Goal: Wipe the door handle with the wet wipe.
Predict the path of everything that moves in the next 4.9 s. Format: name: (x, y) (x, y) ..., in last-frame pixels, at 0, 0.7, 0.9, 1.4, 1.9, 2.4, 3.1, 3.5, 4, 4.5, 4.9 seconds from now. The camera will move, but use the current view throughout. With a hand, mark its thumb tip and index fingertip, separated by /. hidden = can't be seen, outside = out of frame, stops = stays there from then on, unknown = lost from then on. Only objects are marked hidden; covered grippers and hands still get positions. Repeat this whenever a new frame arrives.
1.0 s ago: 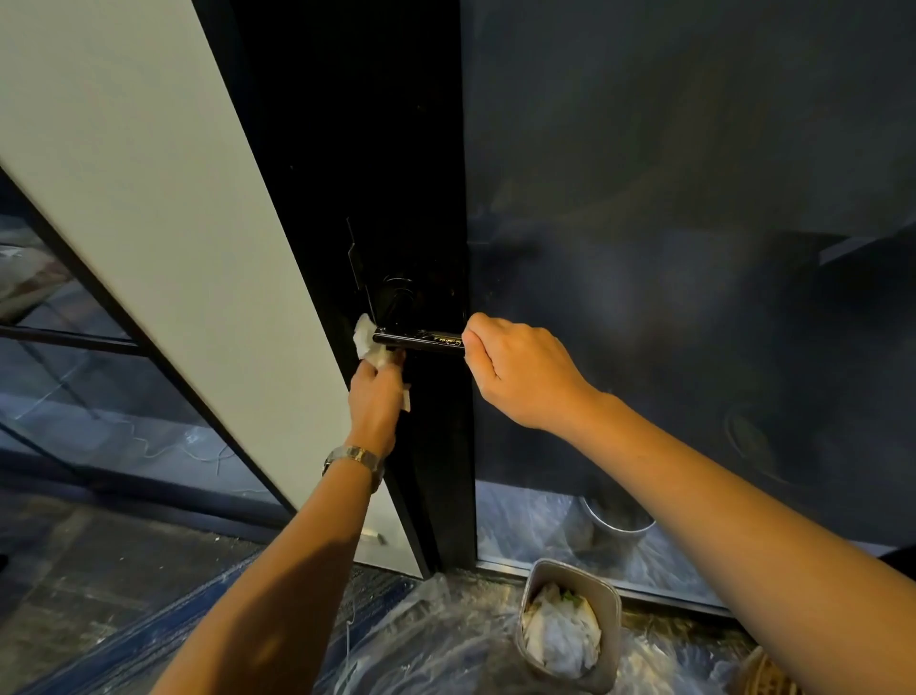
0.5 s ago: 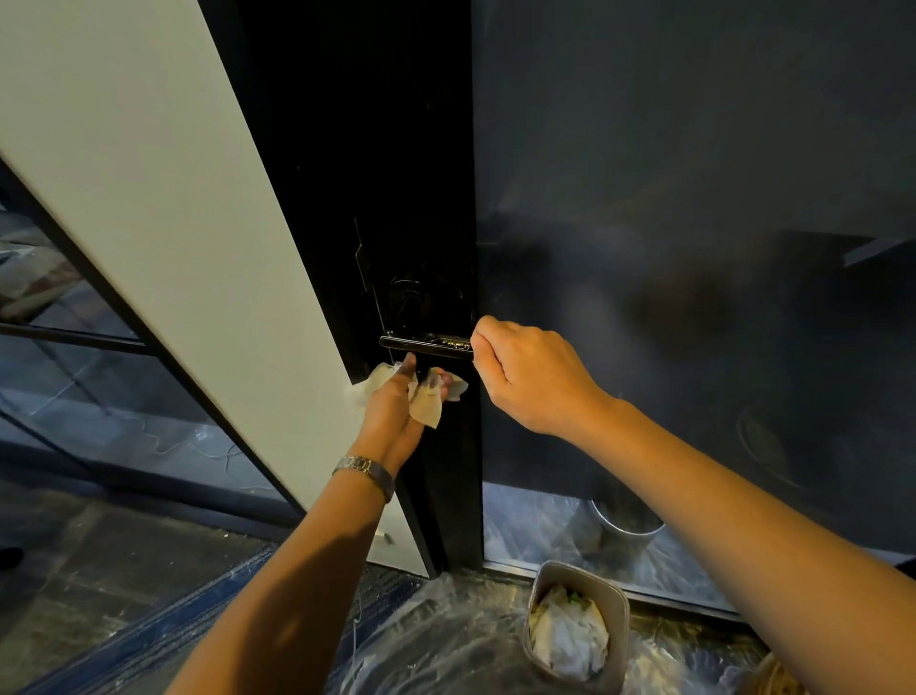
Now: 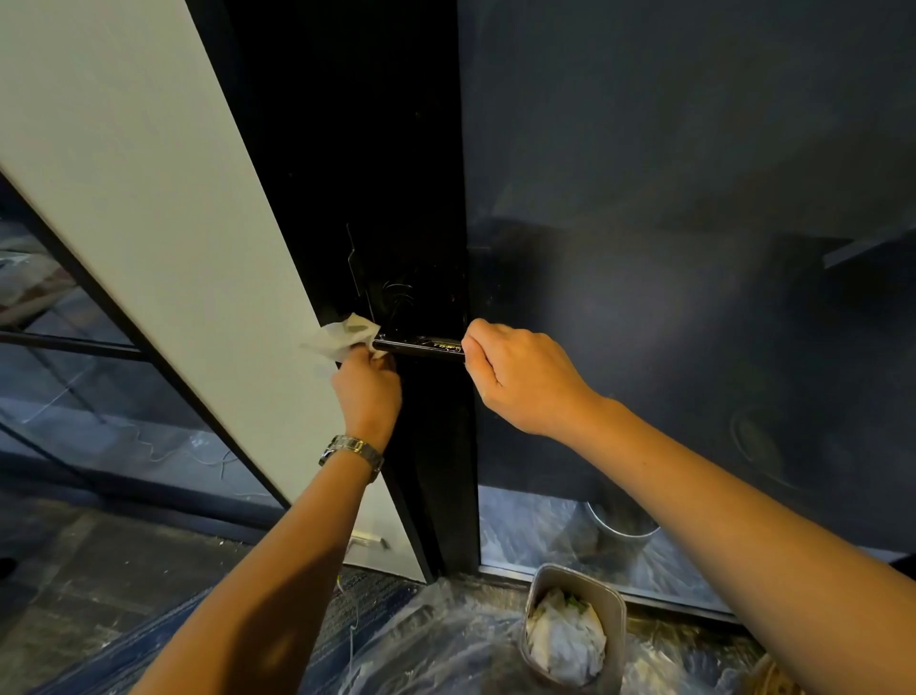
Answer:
white wet wipe: (345, 338) (394, 379) (388, 367) (359, 287) (403, 264) (397, 270) (448, 367) (453, 387) (442, 388) (486, 351) (457, 372)
left hand: (373, 363)/(381, 360) (392, 364)/(400, 362) (377, 314)/(390, 311) (376, 291)/(375, 315) (423, 298)/(427, 312) (413, 300)/(398, 323) (437, 347)/(430, 316) (400, 270)/(429, 189) (393, 265)/(424, 192) stops
right hand: (463, 340)/(467, 352) (463, 340)/(468, 355) (463, 340)/(468, 355) (463, 341)/(468, 355) (463, 338)/(471, 355) (462, 342)/(467, 356) (456, 345)/(449, 335) (452, 345)/(456, 333) (431, 376)/(418, 332) (513, 325)/(508, 301) (474, 357)/(471, 351)

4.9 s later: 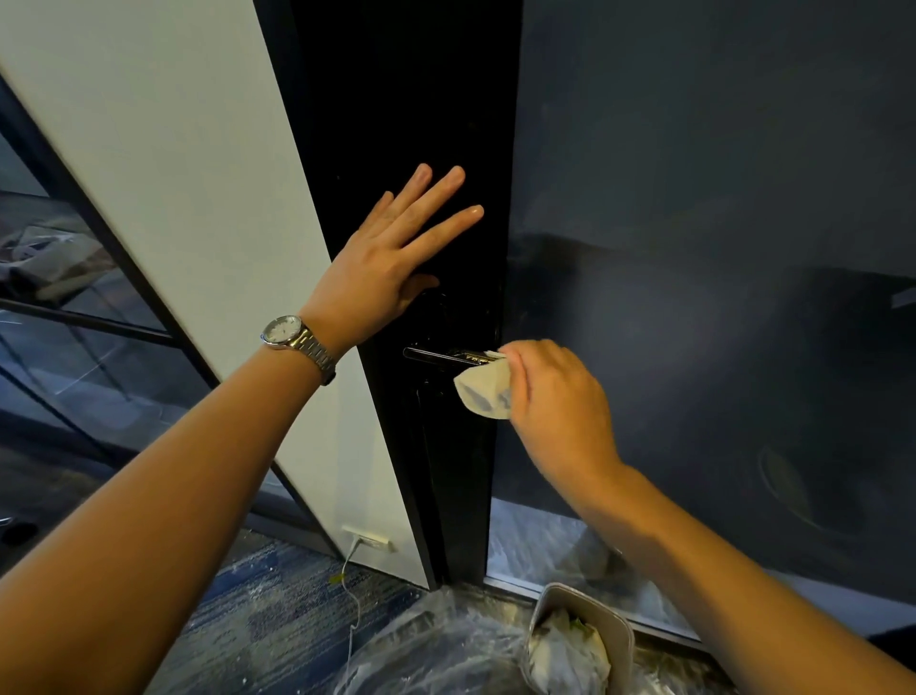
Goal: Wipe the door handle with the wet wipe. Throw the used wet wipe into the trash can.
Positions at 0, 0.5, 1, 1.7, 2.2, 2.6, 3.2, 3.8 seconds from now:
white wet wipe: (487, 387) (471, 385) (519, 404) (430, 413) (435, 410) (486, 423) (557, 530) (623, 592)
left hand: (429, 268)/(468, 200) (430, 271)/(470, 203) (432, 267)/(466, 204) (430, 267)/(466, 206) (431, 268)/(466, 207) (418, 279)/(423, 249) (528, 506)/(536, 503) (623, 587)/(620, 577)
right hand: (506, 373)/(503, 366) (448, 347)/(457, 374) (525, 387)/(513, 389) (437, 408)/(409, 393) (458, 396)/(425, 383) (482, 420)/(484, 437) (544, 534)/(550, 512) (643, 613)/(643, 576)

